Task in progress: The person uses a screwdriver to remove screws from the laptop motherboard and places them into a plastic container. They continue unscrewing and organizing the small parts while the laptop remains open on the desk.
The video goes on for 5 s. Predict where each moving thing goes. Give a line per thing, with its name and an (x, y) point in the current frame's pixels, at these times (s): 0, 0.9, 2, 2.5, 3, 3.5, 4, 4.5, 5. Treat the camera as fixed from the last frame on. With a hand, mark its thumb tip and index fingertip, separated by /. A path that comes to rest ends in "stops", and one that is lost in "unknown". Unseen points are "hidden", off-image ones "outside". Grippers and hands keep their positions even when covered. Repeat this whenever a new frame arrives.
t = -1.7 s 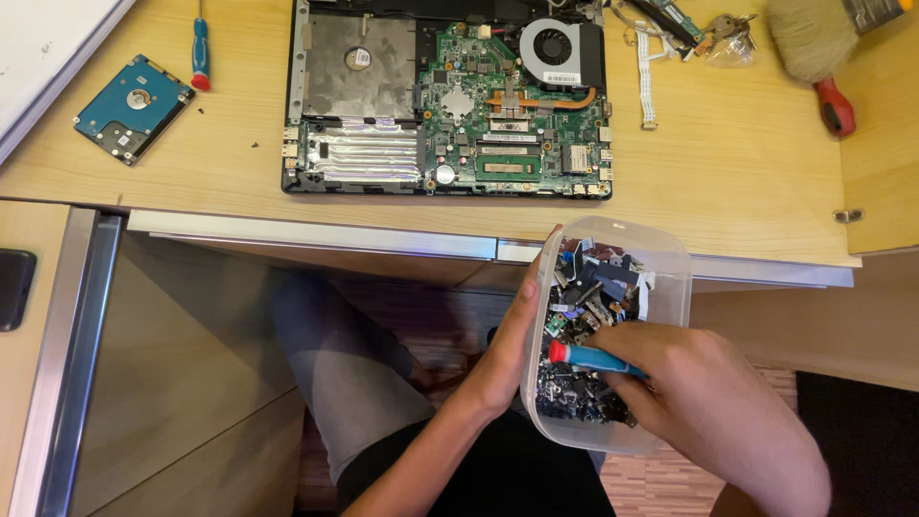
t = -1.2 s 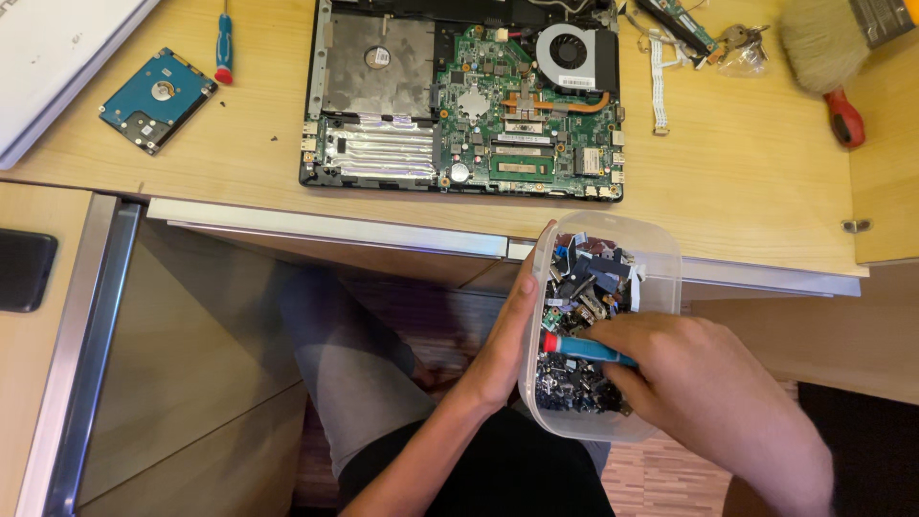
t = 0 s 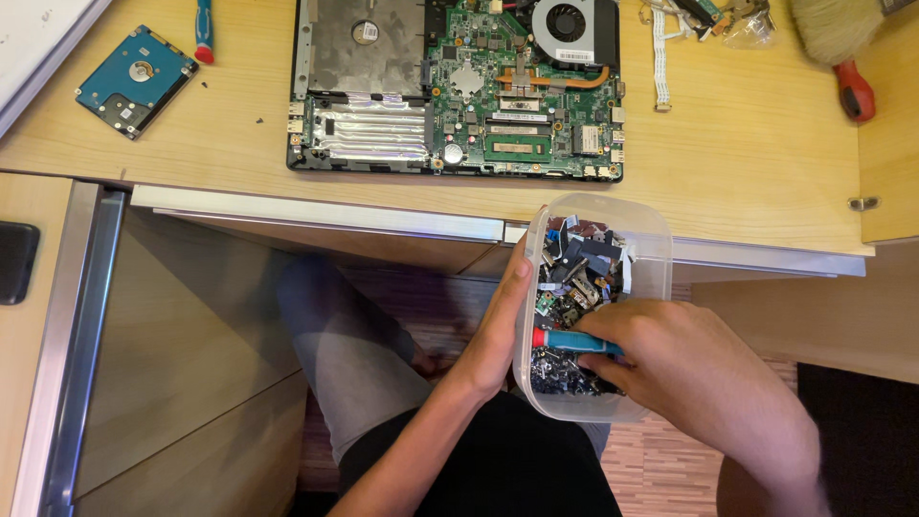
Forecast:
clear plastic container of small parts: (592, 307) (577, 297) (570, 286) (563, 284) (563, 284) (561, 282) (559, 279) (558, 273) (568, 271)
teal screwdriver with red cap: (583, 342) (571, 330) (559, 320) (550, 325) (548, 327) (544, 324) (543, 333) (550, 314) (551, 306)
left hand: (528, 270)/(562, 227) (497, 264)/(548, 229) (506, 259)/(538, 214) (500, 257)/(531, 217) (497, 257)/(530, 216) (496, 254)/(528, 214) (497, 251)/(529, 212) (497, 251)/(525, 208) (505, 250)/(536, 208)
right hand: (587, 377)/(591, 358) (578, 366)/(562, 337) (567, 355)/(549, 332) (560, 353)/(521, 319) (556, 353)/(513, 315) (554, 351)/(517, 320) (547, 356)/(510, 333) (559, 340)/(517, 302) (539, 330)/(554, 329)

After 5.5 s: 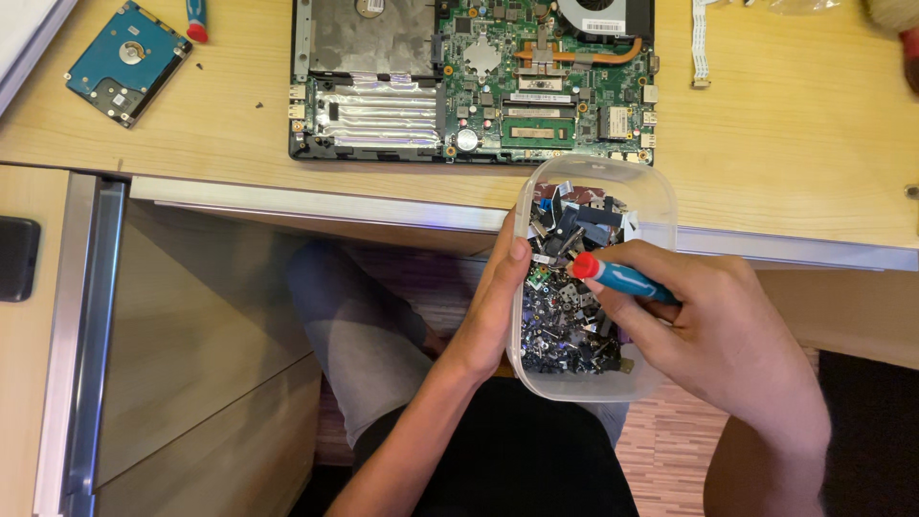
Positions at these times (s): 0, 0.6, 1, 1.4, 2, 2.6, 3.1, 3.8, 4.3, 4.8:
clear plastic container of small parts: (592, 280) (581, 273) (573, 288) (576, 288) (561, 284) (580, 299) (577, 294) (578, 290) (568, 296) (575, 291)
teal screwdriver with red cap: (635, 283) (689, 277) (681, 292) (608, 320) (593, 311) (678, 327) (562, 323) (563, 319) (604, 286) (587, 310)
left hand: (523, 248)/(553, 201) (510, 246)/(543, 193) (509, 267)/(535, 206) (514, 269)/(538, 208) (496, 257)/(531, 207) (513, 269)/(551, 214) (514, 265)/(547, 215) (514, 258)/(550, 219) (505, 260)/(537, 215) (511, 260)/(541, 215)
right hand: (606, 303)/(589, 278) (630, 293)/(637, 278) (624, 305)/(626, 292) (605, 342)/(555, 306) (593, 339)/(553, 317) (617, 338)/(600, 334) (558, 345)/(558, 330) (565, 347)/(566, 330) (578, 312)/(560, 270) (560, 341)/(557, 329)

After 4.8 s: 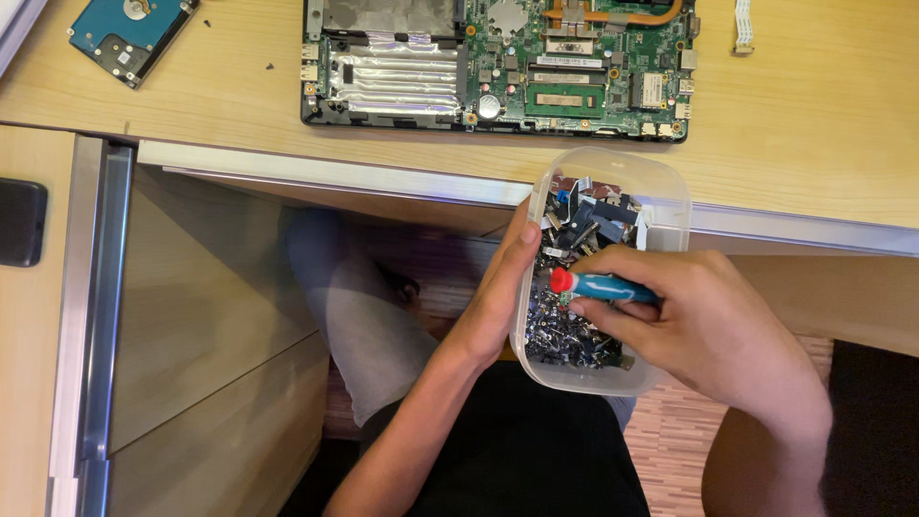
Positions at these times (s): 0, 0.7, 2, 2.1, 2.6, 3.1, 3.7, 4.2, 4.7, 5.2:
clear plastic container of small parts: (600, 269) (601, 273) (608, 268) (608, 269) (607, 277) (620, 281) (599, 279) (595, 278) stops
teal screwdriver with red cap: (612, 289) (603, 275) (712, 302) (705, 303) (695, 318) (587, 355) (582, 312) (579, 308) (570, 323) (566, 363)
left hand: (535, 234)/(566, 188) (534, 234)/(572, 192) (539, 239)/(574, 187) (537, 240)/(578, 182) (535, 247)/(580, 190) (557, 245)/(591, 205) (540, 242)/(573, 202) (533, 244)/(569, 203) (533, 248)/(571, 215) (527, 244)/(562, 203)
right hand: (582, 320)/(579, 308) (571, 317)/(577, 281) (668, 311)/(664, 293) (663, 316)/(659, 297) (632, 331)/(640, 309) (581, 370)/(565, 337) (553, 338)/(561, 314) (544, 348)/(563, 324) (548, 359)/(555, 335) (571, 385)/(550, 376)

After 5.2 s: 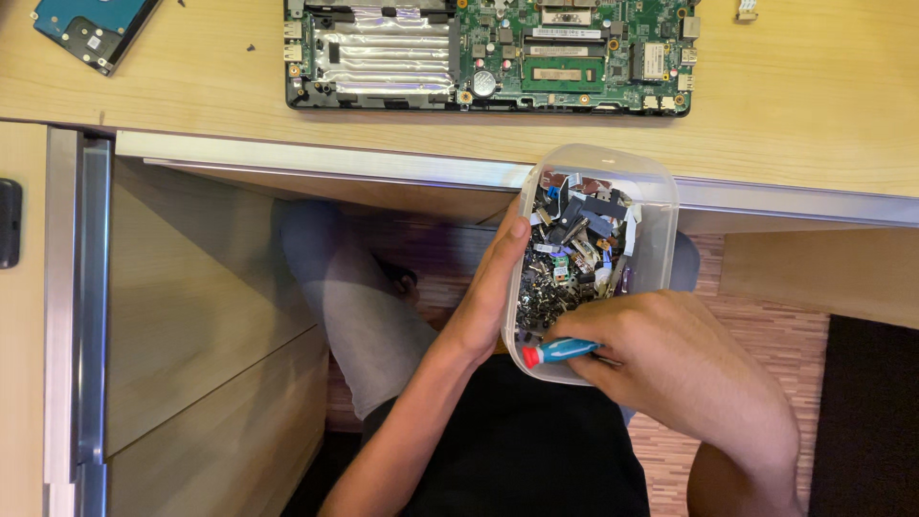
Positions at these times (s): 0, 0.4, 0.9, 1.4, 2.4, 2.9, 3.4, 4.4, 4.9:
clear plastic container of small parts: (592, 264) (589, 265) (587, 262) (588, 261) (849, 71) (863, 54) stops
teal screwdriver with red cap: (569, 349) (563, 334) (551, 329) (548, 325) outside (889, 345) (738, 305) (748, 312) (760, 298)
tiny screw: hidden hidden hidden hidden hidden (821, 310) (700, 287) (627, 275) (584, 268)
left hand: (526, 228)/(560, 184) (525, 232)/(561, 190) (521, 226)/(558, 187) (525, 223)/(560, 189) (872, 28)/outside (843, 72)/outside (687, 317)/(721, 293) (565, 258)/(573, 272) (576, 274)/(579, 274)
right hand: (575, 371)/(553, 362) (556, 359)/(570, 355) (554, 351)/(549, 337) (547, 348)/(552, 337) (893, 326)/(906, 330) (829, 308)/(833, 311) (685, 300)/(689, 299) (845, 315)/(698, 298) (817, 314)/(729, 298)

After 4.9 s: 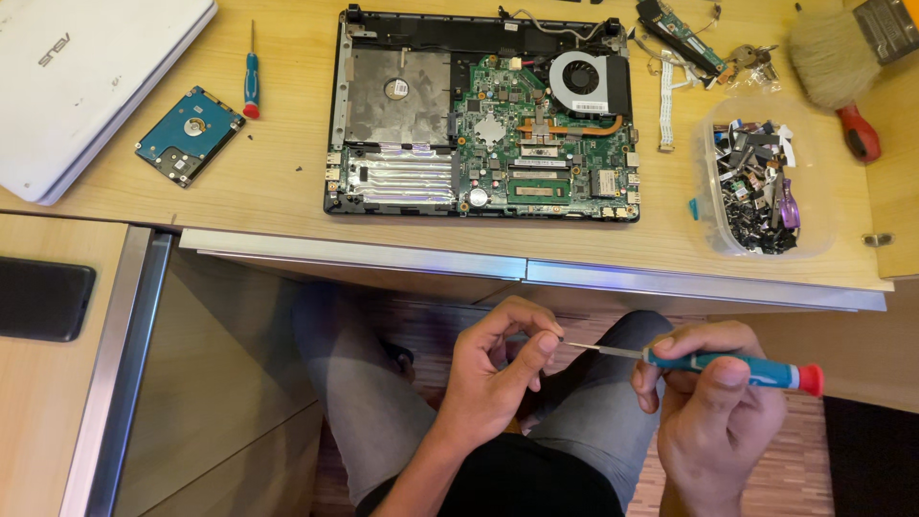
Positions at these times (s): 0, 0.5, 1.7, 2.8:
teal screwdriver with red cap: (696, 363) (677, 347) (657, 356) (671, 360)
tiny screw: (561, 340) (554, 323) (535, 320) (550, 325)
left hand: (554, 345)/(558, 345) (549, 331)/(548, 334) (527, 324)/(534, 329) (543, 330)/(548, 339)
right hand: (733, 373)/(678, 365) (667, 350)/(668, 343) (648, 363)/(651, 350) (656, 365)/(663, 349)

